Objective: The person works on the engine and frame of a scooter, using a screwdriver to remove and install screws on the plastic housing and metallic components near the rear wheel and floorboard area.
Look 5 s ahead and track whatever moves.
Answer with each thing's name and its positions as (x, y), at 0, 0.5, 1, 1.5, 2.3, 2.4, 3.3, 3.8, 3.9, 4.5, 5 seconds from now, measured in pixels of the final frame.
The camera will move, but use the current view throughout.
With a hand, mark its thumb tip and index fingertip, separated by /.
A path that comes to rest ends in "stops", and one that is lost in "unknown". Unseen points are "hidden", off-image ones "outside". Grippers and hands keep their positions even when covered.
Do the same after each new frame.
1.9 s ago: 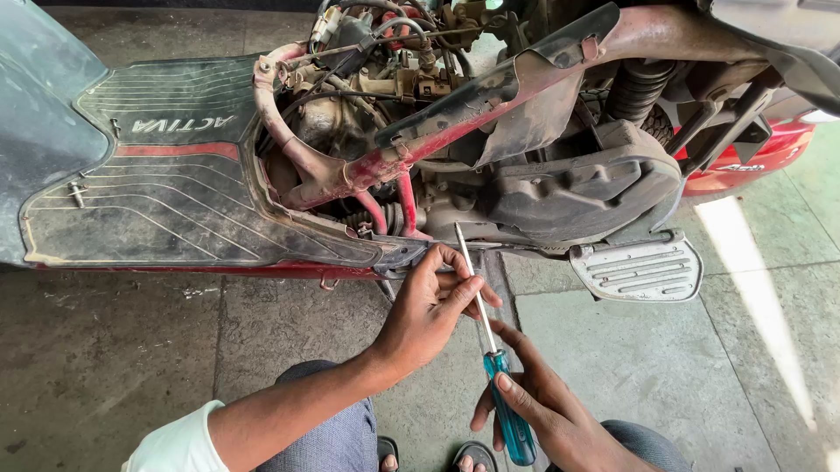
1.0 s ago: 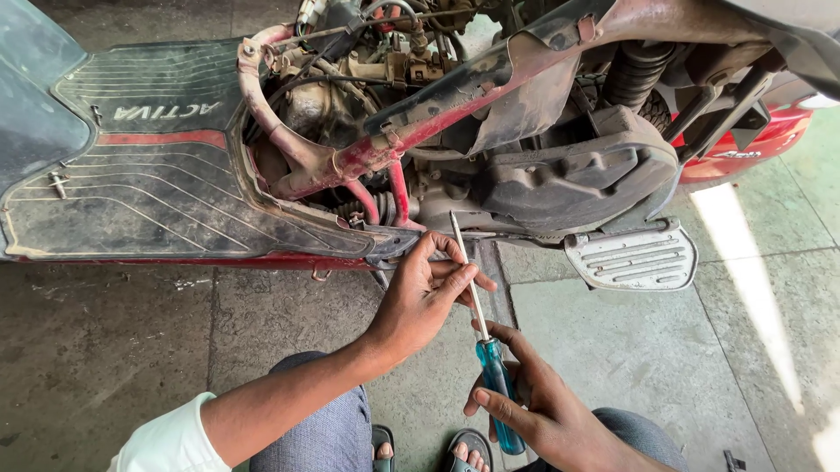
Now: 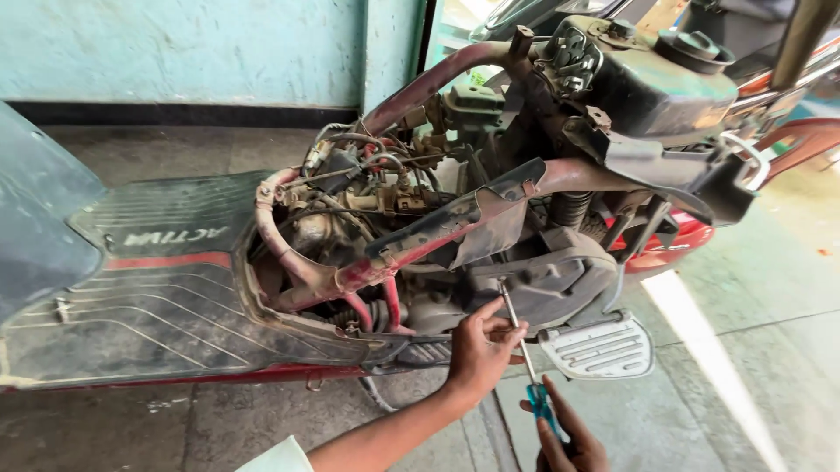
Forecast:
teal-handled screwdriver: (533, 380) (530, 381) (532, 380) (533, 379) (534, 381) (538, 376) (543, 375) (545, 374) (542, 376) (552, 371) (536, 374)
left hand: (526, 328)/(505, 297) (523, 326)/(505, 294) (523, 326)/(505, 293) (524, 330)/(537, 346) (516, 317)/(542, 333) (517, 316)/(545, 331) (526, 328)/(548, 334) (523, 326)/(547, 334) (524, 328)/(547, 336) (531, 329)/(552, 336) (520, 325)/(543, 332)
right hand: (541, 423)/(546, 384) (537, 418)/(544, 379) (549, 409)/(539, 382) (550, 385)/(525, 400) (556, 399)/(537, 405) (541, 406)/(542, 400) (564, 419)/(576, 390) (547, 426)/(571, 393) (580, 420)/(569, 397) (563, 432)/(567, 401) (563, 431)/(555, 416)

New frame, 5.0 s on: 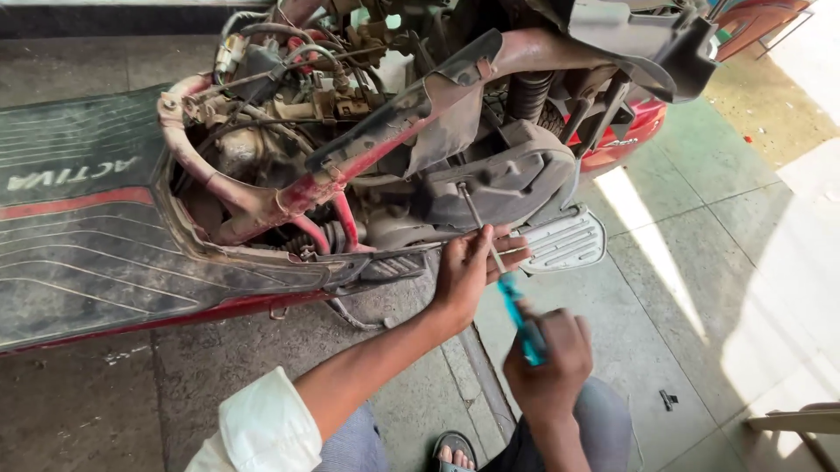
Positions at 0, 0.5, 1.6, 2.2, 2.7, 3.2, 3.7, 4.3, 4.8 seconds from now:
left hand: (485, 230)/(509, 234) (481, 224)/(502, 230) (488, 225)/(524, 232) (453, 201)/(448, 167) (441, 199)/(448, 177) (448, 197)/(451, 179) (436, 196)/(452, 173) (449, 191)/(451, 171) (448, 196)/(451, 179)
right hand: (533, 327)/(525, 315) (523, 334)/(520, 303) (531, 308)/(544, 300) (516, 315)/(545, 294) (529, 316)/(538, 308) (525, 314)/(535, 291) (511, 320)/(527, 318) (511, 314)/(538, 303) (510, 324)/(536, 311)

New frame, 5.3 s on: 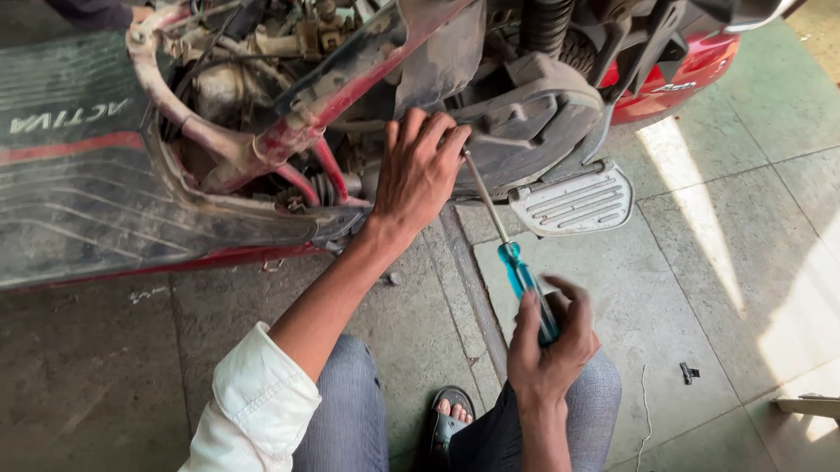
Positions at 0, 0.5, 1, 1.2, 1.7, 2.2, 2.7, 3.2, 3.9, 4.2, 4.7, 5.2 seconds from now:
teal-handled screwdriver: (507, 244) (513, 241) (548, 256) (579, 258) (586, 256) (602, 253) (678, 323) (626, 294) (582, 249) stops
small metal screw: (465, 149) (464, 142) hidden hidden hidden hidden (482, 260) hidden hidden hidden hidden hidden
left hand: (461, 156)/(464, 128) (459, 149)/(463, 132) (463, 137)/(453, 135) (451, 135)/(449, 134) (456, 137)/(453, 116) (481, 151)/(483, 157) (474, 255)/(490, 255) (591, 216)/(602, 194) (560, 162)/(572, 181) (557, 161)/(568, 186) stops
right hand: (529, 292)/(545, 276) (530, 285)/(547, 266) (578, 301)/(589, 280) (619, 307)/(614, 285) (632, 304)/(607, 277) (647, 304)/(612, 288) (693, 380)/(701, 299) (631, 343)/(649, 290) (591, 273)/(597, 250) (593, 268)/(591, 249) stops

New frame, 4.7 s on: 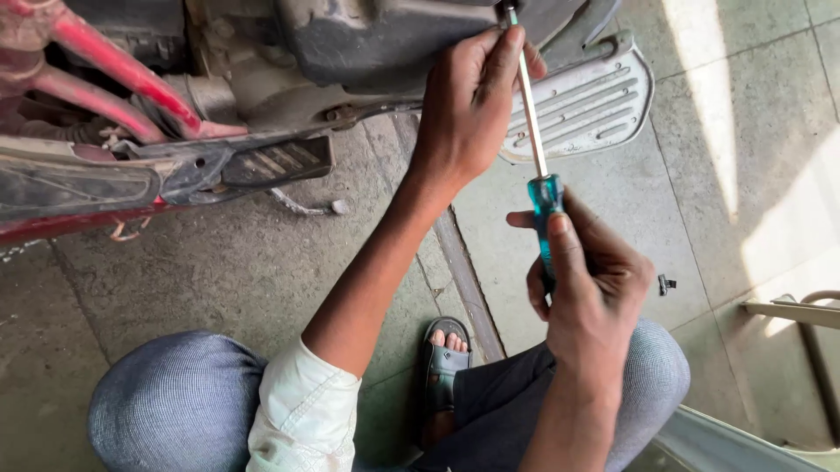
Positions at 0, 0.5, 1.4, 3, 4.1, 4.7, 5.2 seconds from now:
teal-handled screwdriver: (543, 177) (543, 179) (560, 170) (544, 177) (604, 163) (568, 160) (572, 157)
left hand: (518, 31)/(534, 77) (519, 32)/(532, 80) (521, 67)/(536, 100) (529, 74)/(512, 98) (594, 19)/(617, 65) (550, 50)/(545, 99) (554, 69)/(526, 104)
right hand: (558, 213)/(555, 182) (559, 217)/(550, 188) (574, 214)/(579, 179) (529, 224)/(514, 208) (527, 225)/(512, 215) (560, 217)/(556, 183) (606, 240)/(623, 186)

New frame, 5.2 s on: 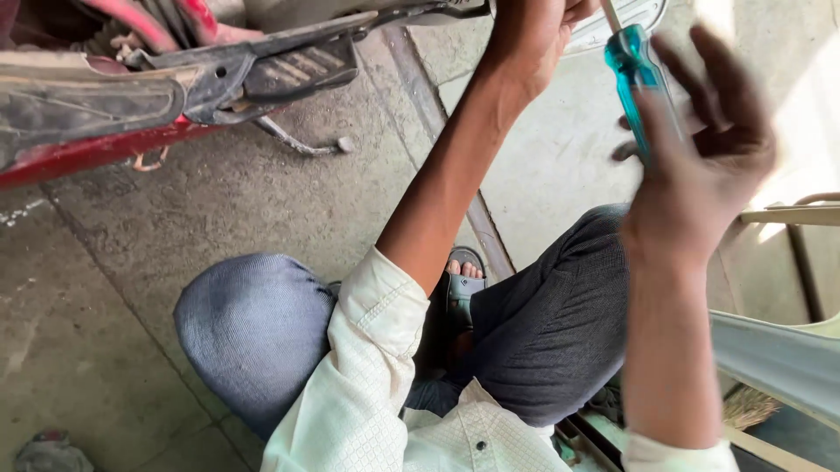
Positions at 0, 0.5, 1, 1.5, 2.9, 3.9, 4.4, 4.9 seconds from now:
teal-handled screwdriver: (621, 35) (619, 37) (620, 35) (623, 34) (602, 36) (654, 32) (668, 34) (650, 43)
left hand: outside/(557, 2) outside outside outside outside outside outside outside
right hand: (684, 85)/(697, 30) (656, 95)/(668, 53) (668, 88)/(683, 44) (658, 82)/(685, 49) (613, 107)/(650, 90) (669, 100)/(720, 102) (651, 120)/(723, 93) (662, 124)/(701, 112)

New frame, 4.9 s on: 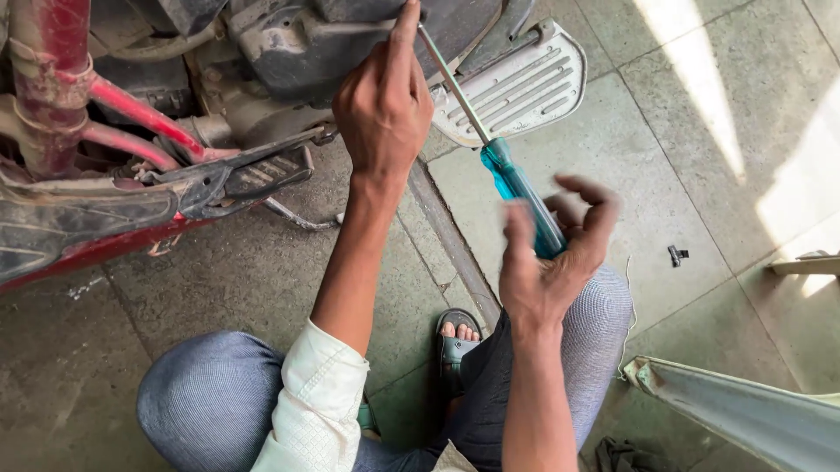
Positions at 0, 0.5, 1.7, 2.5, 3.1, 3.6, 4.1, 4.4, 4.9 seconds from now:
teal-handled screwdriver: (490, 143) (484, 142) (525, 151) (686, 206) (487, 210) (382, 260) (372, 244) (374, 236) (375, 219)
small metal screw: (420, 21) (407, 15) hidden (394, 52) hidden hidden hidden hidden hidden
left hand: (404, 47)/(406, 2) (407, 43)/(397, 4) (409, 27)/(395, 7) (397, 86)/(395, 73) (399, 260)/(413, 281) (338, 184)/(358, 184) (368, 166)/(377, 186) (372, 165)/(386, 183) (370, 168)/(391, 184)
right hand: (511, 206)/(544, 194) (505, 200)/(536, 204) (582, 203)/(579, 213) (717, 282)/(669, 264) (442, 270)/(486, 226) (394, 292)/(406, 259) (344, 262)/(361, 218) (344, 256)/(358, 211) (369, 211)/(328, 244)

